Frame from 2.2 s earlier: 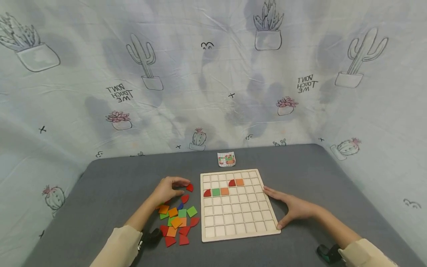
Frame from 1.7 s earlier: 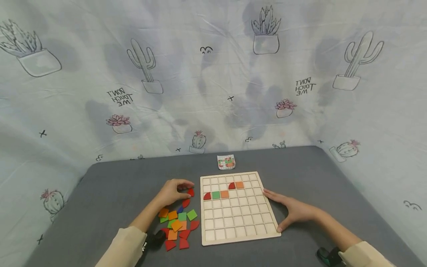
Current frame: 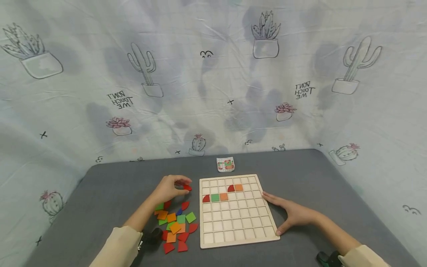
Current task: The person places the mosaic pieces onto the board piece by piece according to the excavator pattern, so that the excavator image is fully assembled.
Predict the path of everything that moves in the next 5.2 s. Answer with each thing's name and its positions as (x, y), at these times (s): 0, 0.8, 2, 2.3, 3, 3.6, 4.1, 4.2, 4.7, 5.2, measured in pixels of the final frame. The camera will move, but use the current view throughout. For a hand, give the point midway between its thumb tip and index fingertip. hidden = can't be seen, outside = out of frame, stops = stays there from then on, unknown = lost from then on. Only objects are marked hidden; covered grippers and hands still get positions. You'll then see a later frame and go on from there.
red quarter-circle tile: (187, 188) (238, 185) (248, 185) stops
left hand: (188, 189) (239, 186) (247, 185) (236, 186) (190, 193) (186, 202) (189, 201) stops

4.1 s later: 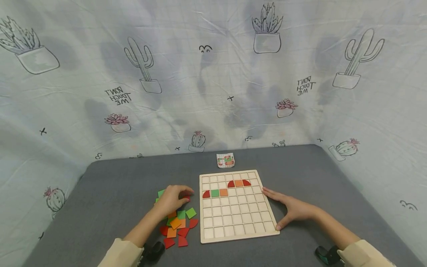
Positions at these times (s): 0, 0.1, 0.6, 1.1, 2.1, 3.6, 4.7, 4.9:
red quarter-circle tile: (187, 199) (186, 198) (185, 196) (186, 196) (215, 191) (242, 189) stops
left hand: (189, 198) (190, 197) (188, 195) (188, 196) (218, 192) (245, 191) (179, 196) (168, 197)

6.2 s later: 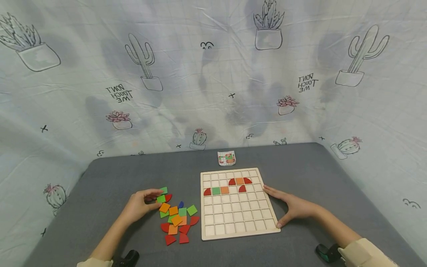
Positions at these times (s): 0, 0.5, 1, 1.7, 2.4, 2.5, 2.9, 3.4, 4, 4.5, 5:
lime green square tile: (161, 199) (165, 194) (202, 189) (232, 189) stops
left hand: (159, 200) (163, 197) (200, 190) (233, 190) (235, 191) (235, 191) (225, 187) (183, 186) (159, 188) (159, 192) (160, 192)

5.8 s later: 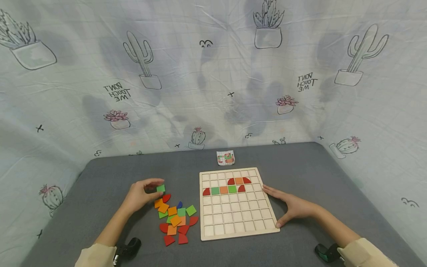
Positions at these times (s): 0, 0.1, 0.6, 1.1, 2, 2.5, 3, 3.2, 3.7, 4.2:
mint green square tile: (161, 188) (162, 188) (188, 194) (225, 196) (235, 196) stops
left hand: (160, 190) (161, 189) (188, 195) (226, 197) (237, 198) (231, 198) (197, 204) (192, 206) stops

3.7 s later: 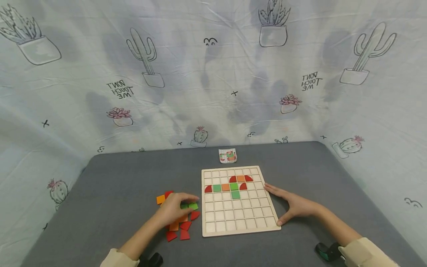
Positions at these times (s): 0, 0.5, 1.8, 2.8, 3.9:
lime green square tile: (193, 206) (193, 204) (206, 193) (244, 192) (244, 195)
left hand: (194, 207) (194, 207) (207, 194) (247, 194) (250, 194)

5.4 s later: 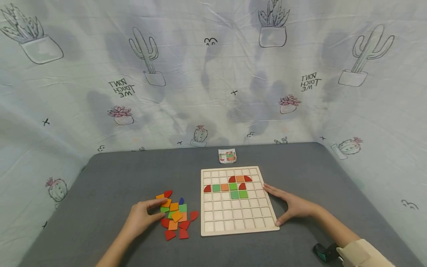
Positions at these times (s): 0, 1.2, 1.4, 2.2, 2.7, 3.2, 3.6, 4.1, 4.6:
orange square tile: (167, 203) (170, 198) (170, 198) (202, 194) (208, 204) stops
left hand: (164, 209) (171, 200) (170, 200) (202, 196) (209, 206) (209, 206) (188, 199) (164, 206) (165, 207)

